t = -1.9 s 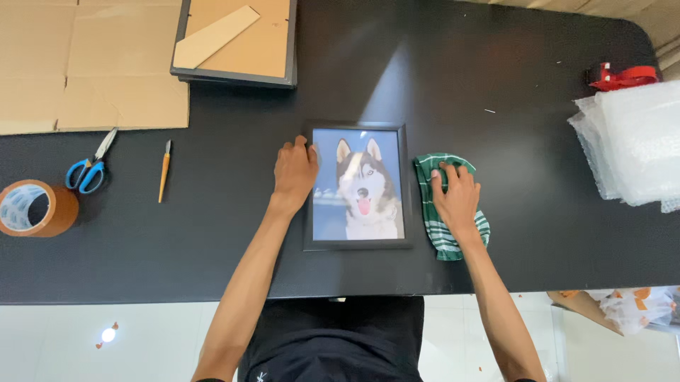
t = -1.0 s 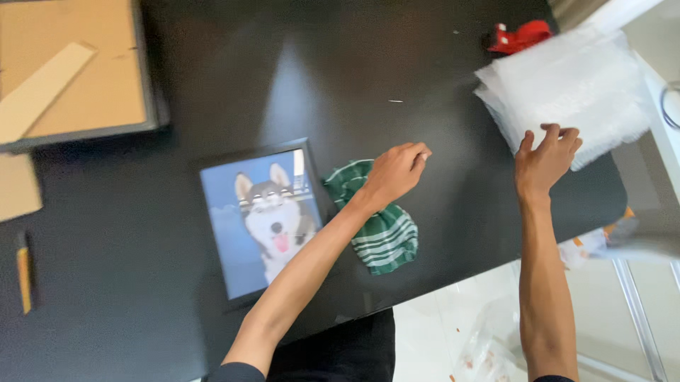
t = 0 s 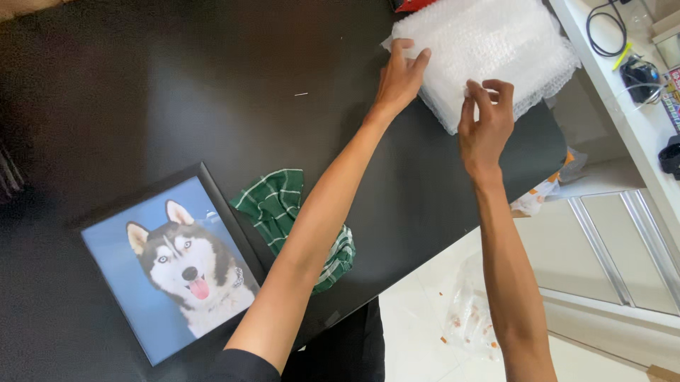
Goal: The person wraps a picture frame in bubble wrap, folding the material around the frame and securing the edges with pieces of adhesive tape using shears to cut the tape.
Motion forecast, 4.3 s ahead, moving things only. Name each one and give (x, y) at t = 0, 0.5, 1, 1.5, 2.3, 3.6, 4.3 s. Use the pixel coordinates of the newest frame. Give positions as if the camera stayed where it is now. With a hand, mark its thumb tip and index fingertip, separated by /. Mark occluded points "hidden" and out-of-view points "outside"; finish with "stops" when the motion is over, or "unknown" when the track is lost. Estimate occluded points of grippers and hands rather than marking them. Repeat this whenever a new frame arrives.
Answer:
green striped cloth: (294, 227) (294, 227) (294, 227) (294, 227) (294, 227) (313, 214) (288, 256)
long bubble wrap sheet: (483, 55) (430, 48) (190, 118) (27, 250) (96, 246) (103, 261) (107, 258)
left hand: (426, 54)/(416, 45) (357, 61)/(343, 33) (75, 144)/(35, 108) outside outside (11, 309)/outside outside
right hand: (471, 91)/(467, 84) (386, 141)/(394, 122) (227, 99)/(250, 82) (39, 243)/(63, 216) (132, 232)/(141, 219) (306, 181)/(295, 161) (172, 248)/(168, 210)

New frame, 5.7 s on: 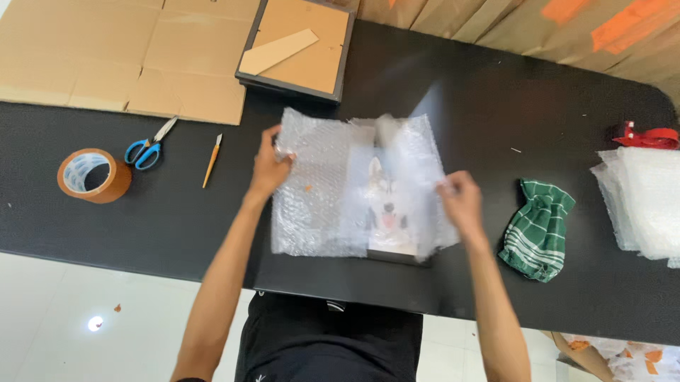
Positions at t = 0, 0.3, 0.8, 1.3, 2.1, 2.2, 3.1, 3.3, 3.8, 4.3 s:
black picture frame with husky photo: (382, 206) (382, 206) (382, 206) (382, 206) (382, 206) (382, 206) (383, 213) (383, 212) (380, 229) (376, 301)
long bubble wrap sheet: (361, 186) (391, 179) (377, 182) (388, 185) (357, 178) stops
left hand: (292, 157)/(282, 128) (245, 128)/(234, 104) (337, 205)/(324, 180) (258, 176)/(256, 160) (193, 197)/(200, 197) (268, 236)/(274, 232) (330, 233)/(332, 241) (334, 228)/(331, 234) (325, 243)/(318, 239) (323, 326)/(313, 303)
right hand: (439, 185)/(445, 181) (552, 185)/(572, 179) (522, 195)/(534, 191) (543, 203)/(553, 198) (541, 228)/(544, 226) (478, 254)/(473, 253) (430, 250)/(436, 246) (429, 251)/(435, 248) (431, 248)/(437, 248) (439, 315)/(440, 302)

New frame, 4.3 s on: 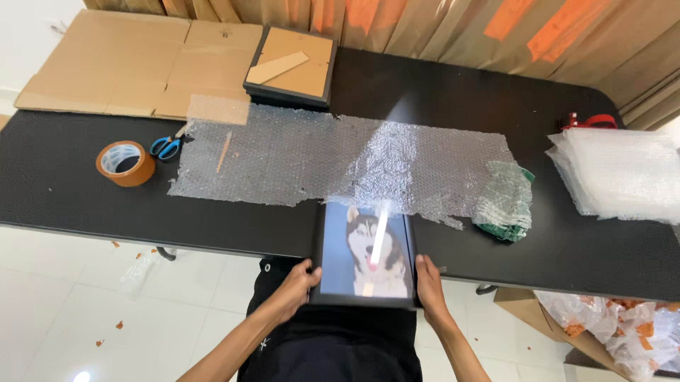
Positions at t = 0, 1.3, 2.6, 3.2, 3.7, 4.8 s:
black picture frame with husky photo: (367, 253) (366, 160) (357, 157) (380, 162) (379, 162) (377, 167)
left hand: (322, 268)/(312, 260) (321, 171)/(320, 176) (313, 170)/(315, 176) (344, 173)/(335, 176) (346, 178)/(335, 179) (252, 162)/(257, 162)
right hand: (420, 257)/(423, 256) (413, 177)/(409, 177) (402, 170)/(395, 172) (427, 178)/(420, 180) (424, 175)/(417, 177) (423, 171)/(421, 173)

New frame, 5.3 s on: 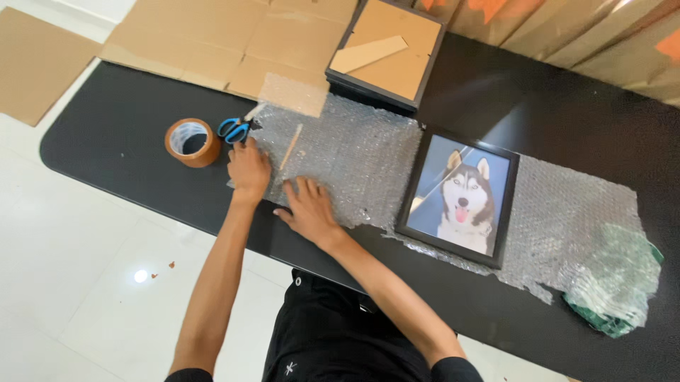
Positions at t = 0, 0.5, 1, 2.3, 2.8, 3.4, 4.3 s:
long bubble wrap sheet: (391, 183) (388, 174) (413, 160) (502, 217) (494, 214) (514, 219) (462, 188)
left hand: (264, 156)/(253, 147) (264, 139)/(261, 138) (478, 133)/(485, 118) (515, 253)/(525, 236) (540, 271)/(548, 265) (573, 264)/(582, 262) (459, 161)/(455, 151)
right hand: (280, 211)/(287, 183) (298, 193)/(298, 186) (472, 130)/(457, 127) (578, 236)/(594, 219) (643, 278)/(678, 287) outside (438, 193)/(443, 191)

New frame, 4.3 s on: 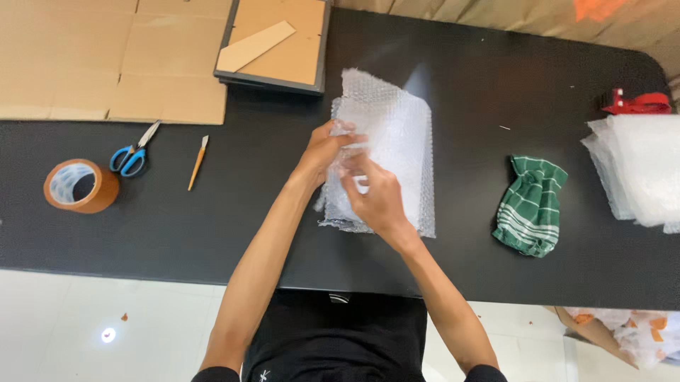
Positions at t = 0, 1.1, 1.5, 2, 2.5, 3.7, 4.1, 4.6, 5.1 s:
long bubble wrap sheet: (380, 159) (372, 164) (376, 167) (376, 165) (402, 148) (439, 178) (450, 165) (438, 178) (439, 176)
left hand: (358, 135)/(354, 126) (333, 165)/(328, 153) (367, 109)/(373, 98) (360, 107)/(357, 99) (386, 89)/(389, 87) (397, 149)/(397, 128) (505, 113)/(506, 90) (417, 116)/(422, 105) (421, 118)/(417, 115)
right hand: (338, 173)/(343, 169) (395, 163)/(404, 149) (415, 169)/(429, 157) (397, 105)/(399, 93) (488, 83)/(477, 67) (403, 179)/(425, 163) (464, 149)/(479, 127) (474, 175)/(482, 165) (429, 181)/(440, 171)

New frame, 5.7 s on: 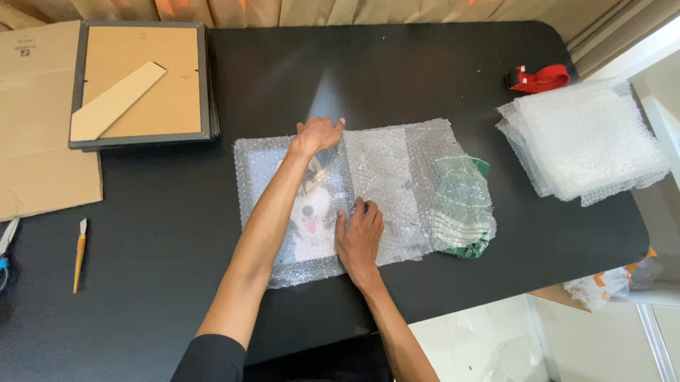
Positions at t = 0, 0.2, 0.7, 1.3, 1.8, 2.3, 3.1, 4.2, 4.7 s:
long bubble wrap sheet: (363, 196) (363, 196) (358, 197) (347, 196) (345, 196) (344, 194) (346, 192) (352, 193) (352, 198)
left hand: (342, 120)/(329, 131) (345, 118)/(334, 137) (344, 109)/(338, 128) (319, 90)/(315, 111) (314, 91)/(312, 113) (306, 87)/(302, 110) (320, 96)/(314, 114) (337, 115)/(328, 129) (338, 117)/(326, 131)
right hand: (342, 212)/(357, 201) (343, 213)/(359, 201) (347, 201)/(360, 190) (367, 187)/(344, 193) (359, 223)/(353, 210) (345, 233)/(341, 213) (381, 216)/(342, 225) (348, 249)/(356, 259) (348, 273)/(341, 272)

